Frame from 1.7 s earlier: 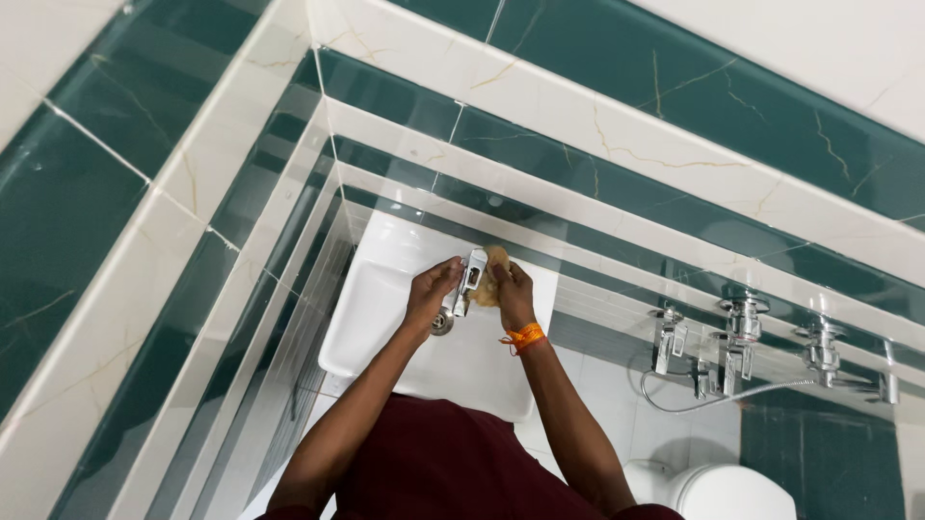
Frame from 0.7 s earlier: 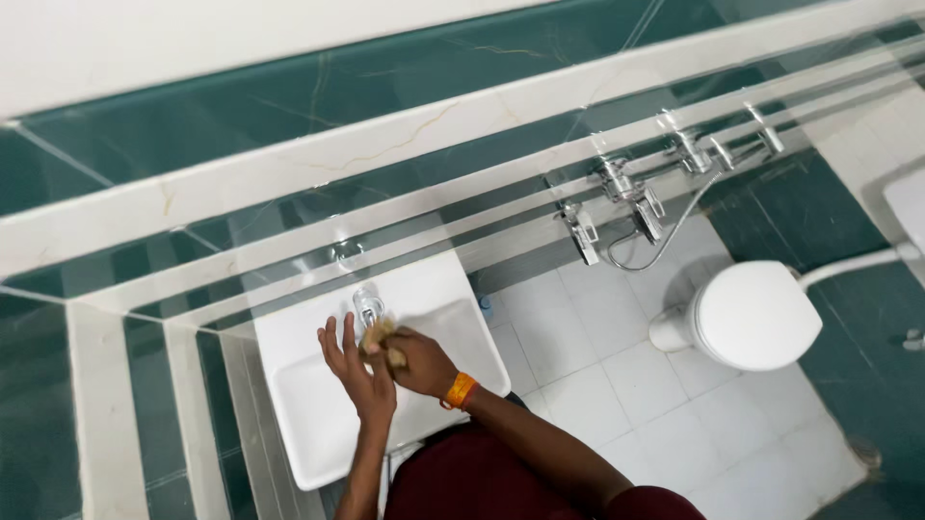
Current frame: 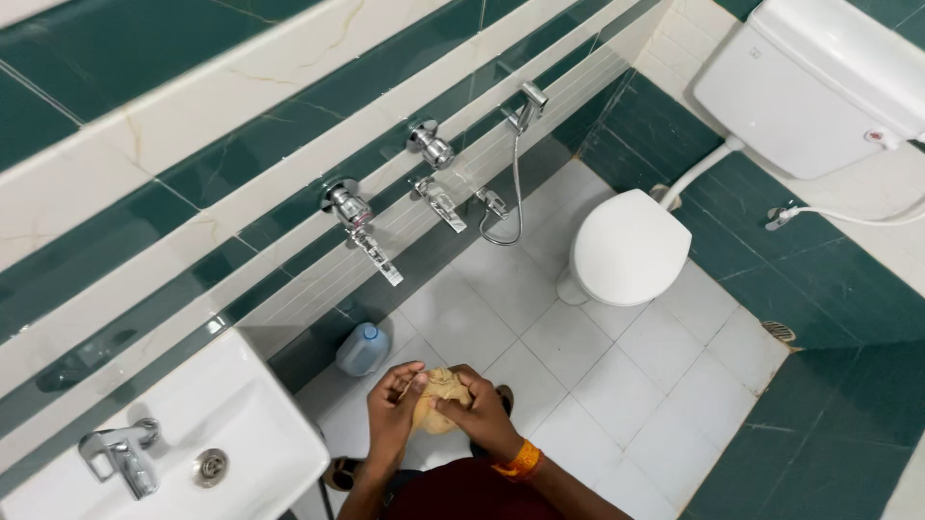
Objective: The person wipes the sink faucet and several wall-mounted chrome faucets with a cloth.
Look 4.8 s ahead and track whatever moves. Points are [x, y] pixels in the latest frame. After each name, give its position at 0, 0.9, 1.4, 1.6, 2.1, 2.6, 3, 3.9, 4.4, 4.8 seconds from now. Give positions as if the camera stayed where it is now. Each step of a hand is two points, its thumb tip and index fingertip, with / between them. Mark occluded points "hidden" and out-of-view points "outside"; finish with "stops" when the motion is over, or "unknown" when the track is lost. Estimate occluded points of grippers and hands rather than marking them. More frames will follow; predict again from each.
tan cleaning cloth: [439, 400] [532, 220] [450, 143] [446, 133] [442, 98] [457, 150] [464, 157] [441, 112] [472, 119] [465, 161]
left hand: [423, 375]/[425, 365] [425, 286]/[424, 278] [449, 229]/[444, 219] [449, 231]/[445, 221] [480, 212]/[473, 201] [476, 204]/[468, 197] [469, 158]/[431, 156] [409, 165]/[433, 146] [434, 156]/[437, 145] [461, 150]/[402, 154]
right hand: [433, 403]/[433, 388] [576, 201]/[524, 201] [460, 114]/[444, 117] [457, 99]/[422, 115] [442, 121]/[435, 92] [463, 119]/[436, 132] [474, 123]/[450, 142] [457, 138]/[441, 122] [487, 130]/[473, 131] [470, 143]/[447, 155]

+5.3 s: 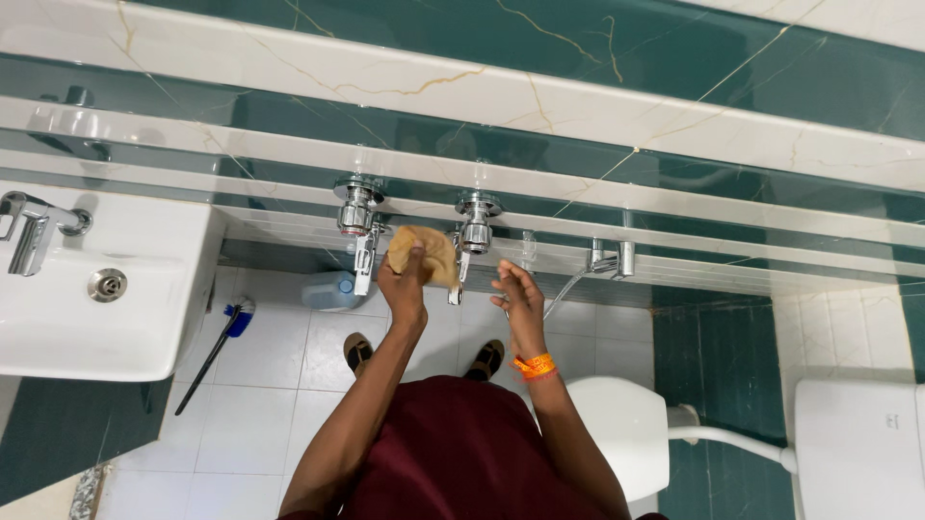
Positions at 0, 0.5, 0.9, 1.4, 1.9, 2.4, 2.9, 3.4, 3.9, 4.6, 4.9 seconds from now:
tan cleaning cloth: [423, 254] [465, 238] [471, 227] [486, 240] [471, 240] [468, 237] [445, 288] [312, 213] [334, 215] [354, 246] [332, 235]
left hand: [418, 246]/[416, 244] [468, 263]/[473, 247] [471, 245]/[479, 224] [475, 261]/[483, 221] [450, 255]/[470, 236] [483, 291]/[501, 278] [428, 304]/[438, 282] [308, 236]/[311, 210] [287, 225]/[270, 196] [285, 237]/[282, 204] [284, 244]/[292, 211]
right hand: [506, 278]/[501, 267] [511, 240]/[494, 228] [507, 245]/[493, 238] [516, 241]/[513, 214] [506, 258]/[494, 238] [485, 271]/[482, 260] [463, 294]/[459, 280] [370, 230]/[347, 199] [340, 203]/[359, 200] [371, 216]/[332, 219] [350, 206]/[316, 205]

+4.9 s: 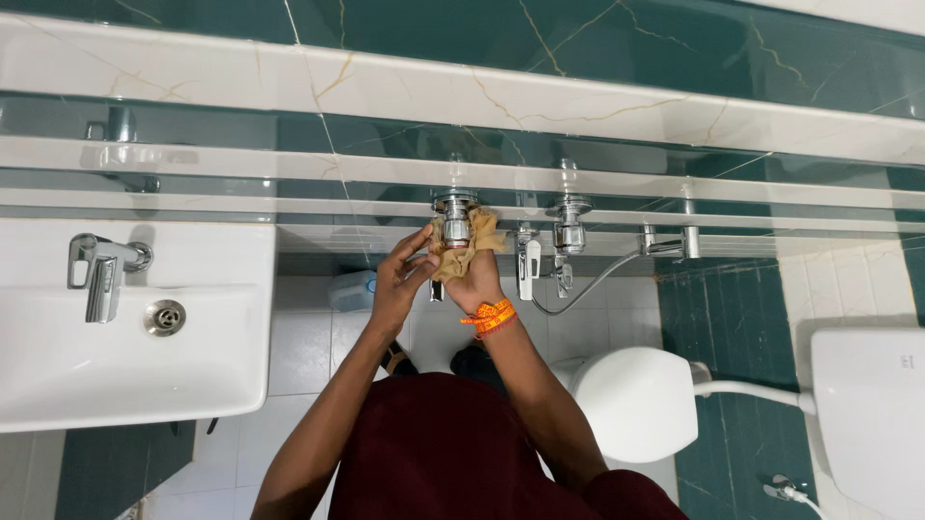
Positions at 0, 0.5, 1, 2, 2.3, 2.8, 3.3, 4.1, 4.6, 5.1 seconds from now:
tan cleaning cloth: [462, 248] [448, 239] [477, 236] [479, 253] [486, 223] [473, 267] [455, 271] [484, 263] [472, 274] [469, 281]
left hand: [435, 263]/[430, 229] [420, 238]/[443, 239] [446, 240]/[458, 231] [452, 244]/[449, 228] [454, 246]/[458, 236] [459, 292]/[430, 269] [447, 278]/[447, 268] [446, 284]/[437, 259] [441, 286]/[426, 261] [453, 287]/[444, 256]
right hand: [478, 218]/[446, 221] [452, 254]/[447, 228] [478, 229]/[484, 220] [497, 235]/[471, 227] [481, 238]/[490, 213] [489, 276]/[487, 256] [460, 289]/[452, 274] [495, 255]/[500, 241] [489, 269]/[484, 263] [467, 291]/[467, 276]

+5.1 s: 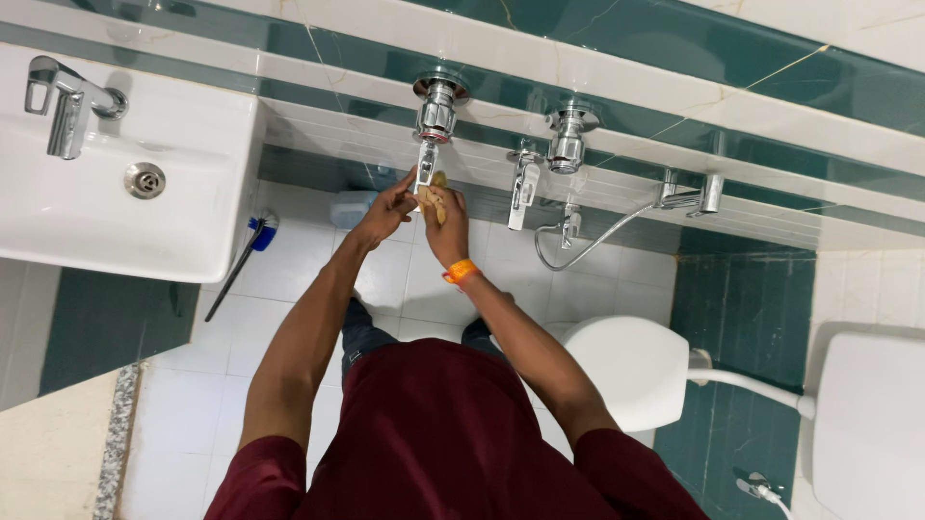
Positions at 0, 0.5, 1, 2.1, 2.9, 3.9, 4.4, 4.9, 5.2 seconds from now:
tan cleaning cloth: [434, 196] [429, 208] [429, 194] [425, 230] [401, 180] [410, 180] [430, 244] [404, 146] [404, 151]
left hand: [416, 202]/[414, 167] [413, 201]/[415, 174] [421, 208]/[408, 174] [417, 212]/[421, 216] [400, 198]/[404, 181] [417, 217]/[427, 183] [422, 251]/[430, 223] [407, 179]/[406, 170] [410, 181]/[414, 182]
right hand: [430, 208]/[433, 191] [432, 212]/[437, 195] [445, 180]/[434, 172] [430, 221]/[426, 216] [465, 239]/[460, 234] [457, 250]/[451, 247] [429, 258]/[429, 227] [419, 161]/[409, 138] [426, 163]/[416, 137]

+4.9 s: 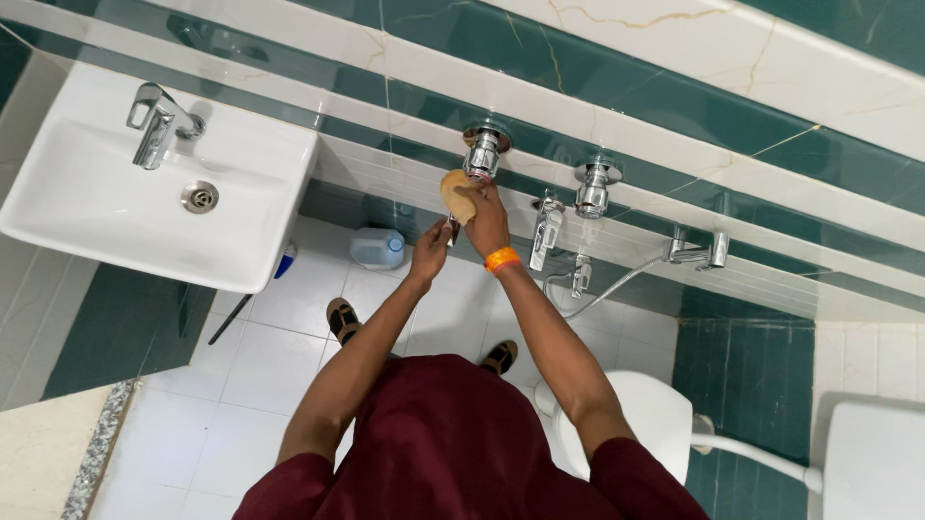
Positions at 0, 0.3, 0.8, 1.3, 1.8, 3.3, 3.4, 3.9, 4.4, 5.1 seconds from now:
tan cleaning cloth: [458, 195] [456, 199] [471, 202] [470, 199] [466, 202] [527, 298] [555, 284] [546, 251] [570, 250] [544, 257]
left hand: [450, 224]/[448, 216] [453, 226]/[454, 227] [454, 224]/[453, 227] [442, 195]/[443, 175] [441, 204]/[445, 188] [462, 269]/[441, 250] [468, 290]/[444, 268] [495, 342]/[489, 334] [503, 301]/[504, 296] [528, 236]/[521, 247]
right hand: [470, 209]/[464, 188] [474, 211]/[469, 188] [483, 211]/[486, 193] [488, 201]/[496, 185] [481, 212]/[481, 198] [535, 293]/[531, 270] [583, 284]/[567, 265] [546, 262]/[547, 238] [578, 244]/[587, 233] [558, 249]/[550, 241]

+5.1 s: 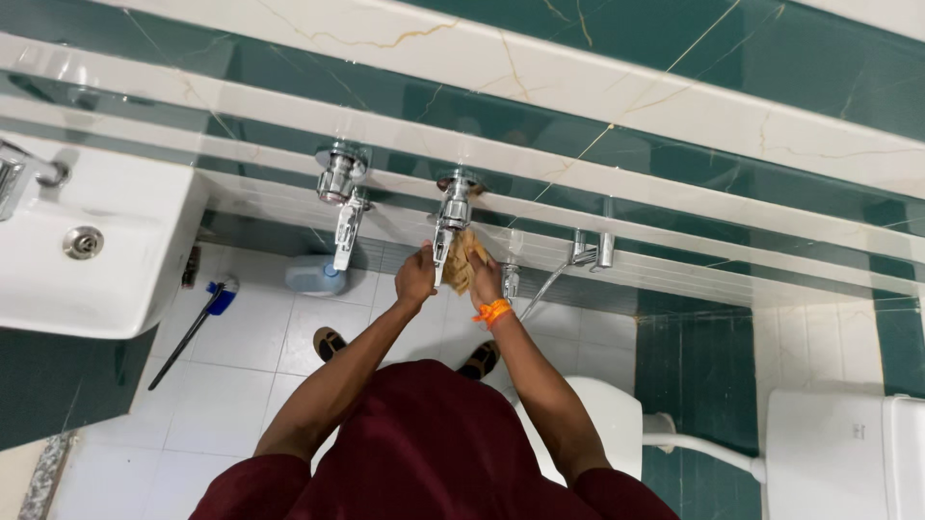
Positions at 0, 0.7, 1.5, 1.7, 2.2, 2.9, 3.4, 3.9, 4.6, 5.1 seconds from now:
tan cleaning cloth: [461, 261] [448, 329] [439, 304] [417, 277] [436, 232] [435, 275] [450, 283] [435, 336] [440, 293] [438, 304]
left hand: [429, 244]/[433, 255] [447, 308]/[446, 306] [436, 301]/[436, 297] [417, 271]/[413, 269] [437, 242]/[437, 230] [442, 312]/[446, 290] [442, 264]/[439, 254] [435, 312]/[428, 319] [428, 276]/[417, 270] [436, 295]/[429, 296]
right hand: [471, 252]/[465, 244] [461, 309]/[455, 311] [453, 302]/[450, 295] [463, 308]/[466, 292] [474, 316]/[476, 304] [453, 297]/[460, 277] [459, 266]/[453, 266] [450, 317]/[446, 321] [458, 294]/[459, 292] [453, 294]/[445, 295]

